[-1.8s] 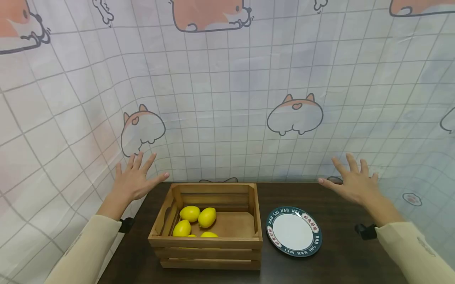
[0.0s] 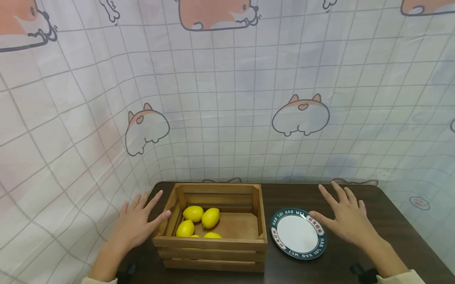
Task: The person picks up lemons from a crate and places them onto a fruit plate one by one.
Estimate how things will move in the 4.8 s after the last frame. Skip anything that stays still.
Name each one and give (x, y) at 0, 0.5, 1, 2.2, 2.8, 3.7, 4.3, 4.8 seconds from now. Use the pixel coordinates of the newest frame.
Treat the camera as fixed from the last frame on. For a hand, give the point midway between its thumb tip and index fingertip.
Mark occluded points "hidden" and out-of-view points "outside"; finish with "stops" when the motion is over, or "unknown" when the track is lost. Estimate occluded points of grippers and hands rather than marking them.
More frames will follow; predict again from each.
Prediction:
left hand: (168, 198) (164, 204) (165, 207) stops
right hand: (310, 195) (299, 202) (287, 208) (243, 191) (229, 181) (208, 175) (201, 189) (199, 197)

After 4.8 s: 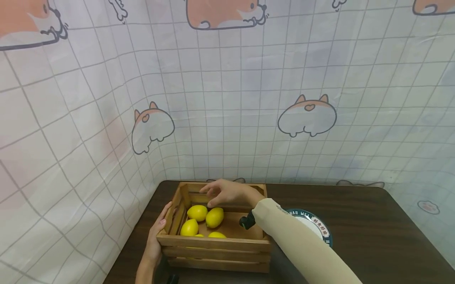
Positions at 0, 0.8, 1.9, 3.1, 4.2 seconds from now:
right hand: (204, 197) (205, 207) (212, 217) (215, 220) (210, 213)

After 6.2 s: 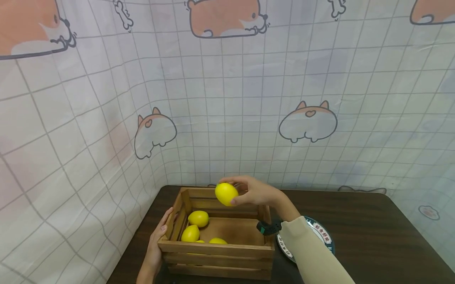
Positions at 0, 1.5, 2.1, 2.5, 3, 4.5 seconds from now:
yellow lemon: (227, 194) (268, 200) (284, 205) (292, 208) (297, 210) (300, 221)
right hand: (224, 191) (266, 196) (282, 200) (290, 203) (294, 204) (295, 215)

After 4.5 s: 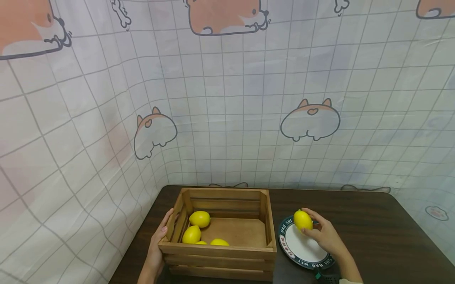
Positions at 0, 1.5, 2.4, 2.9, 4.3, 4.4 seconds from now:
right hand: (297, 215) (294, 217) (295, 218) (296, 217) (301, 205) (300, 204)

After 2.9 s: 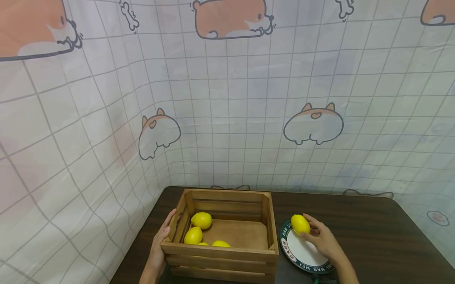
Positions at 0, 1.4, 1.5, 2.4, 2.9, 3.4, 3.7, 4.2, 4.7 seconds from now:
right hand: (298, 220) (304, 208) (302, 207) (266, 198) (243, 187) (227, 182) (216, 189) (207, 206) (208, 222)

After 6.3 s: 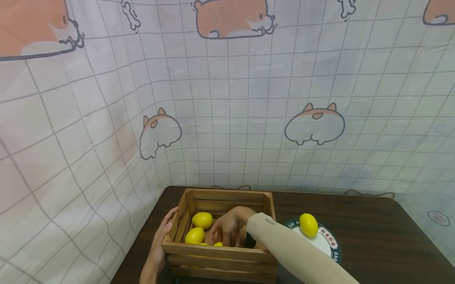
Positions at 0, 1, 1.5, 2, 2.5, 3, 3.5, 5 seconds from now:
yellow lemon: (220, 245) (219, 243) (218, 243) (218, 242) (218, 242) (219, 242) (217, 238) (218, 209)
right hand: (218, 242) (217, 244) (218, 243) (216, 243) (217, 242) (218, 242) (214, 236) (217, 203)

